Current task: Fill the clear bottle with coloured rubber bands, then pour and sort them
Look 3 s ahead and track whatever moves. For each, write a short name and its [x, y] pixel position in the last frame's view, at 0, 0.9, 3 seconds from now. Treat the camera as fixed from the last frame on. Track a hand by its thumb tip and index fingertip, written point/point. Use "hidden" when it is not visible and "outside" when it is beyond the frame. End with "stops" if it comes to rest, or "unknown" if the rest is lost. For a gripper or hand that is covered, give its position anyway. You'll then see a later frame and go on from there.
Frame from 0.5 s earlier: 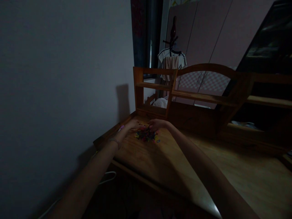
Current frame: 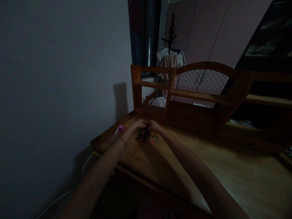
left hand: [151, 123]/[151, 122] [147, 126]/[146, 127] [143, 130]/[146, 127]

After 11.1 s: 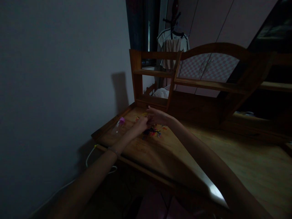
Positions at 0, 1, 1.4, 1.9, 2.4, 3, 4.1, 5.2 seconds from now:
left hand: [153, 125]/[153, 120] [147, 123]/[150, 120] [146, 122]/[148, 121] [149, 122]/[150, 122] [148, 118]/[150, 115] [146, 116]/[147, 114] [144, 108]/[146, 113] [138, 126]/[139, 122]
right hand: [149, 107]/[145, 112] [154, 112]/[151, 115] [153, 112]/[150, 114] [155, 113]/[151, 114] [150, 118]/[149, 115] [152, 119]/[152, 119] [157, 114]/[158, 113] [179, 123]/[180, 119]

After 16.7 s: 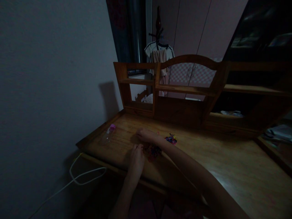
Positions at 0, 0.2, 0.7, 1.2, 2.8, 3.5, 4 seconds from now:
pile of coloured rubber bands: [157, 147] [161, 147] [168, 147] [167, 147] [172, 149] stops
clear bottle with pink cap: [109, 132] [109, 132] [109, 132] [109, 132] [109, 132] [109, 132] [135, 128]
left hand: [140, 150]/[144, 147] [151, 151]/[155, 147] [156, 148]/[159, 147] [154, 143]/[157, 142] [162, 144]/[166, 142] [134, 137]/[132, 135] [137, 134]/[132, 127]
right hand: [138, 136]/[138, 137] [145, 138]/[145, 139] [160, 131]/[161, 134] [163, 131]/[163, 137] [177, 129]/[175, 131] [191, 135]/[189, 139] [192, 146]/[188, 146]

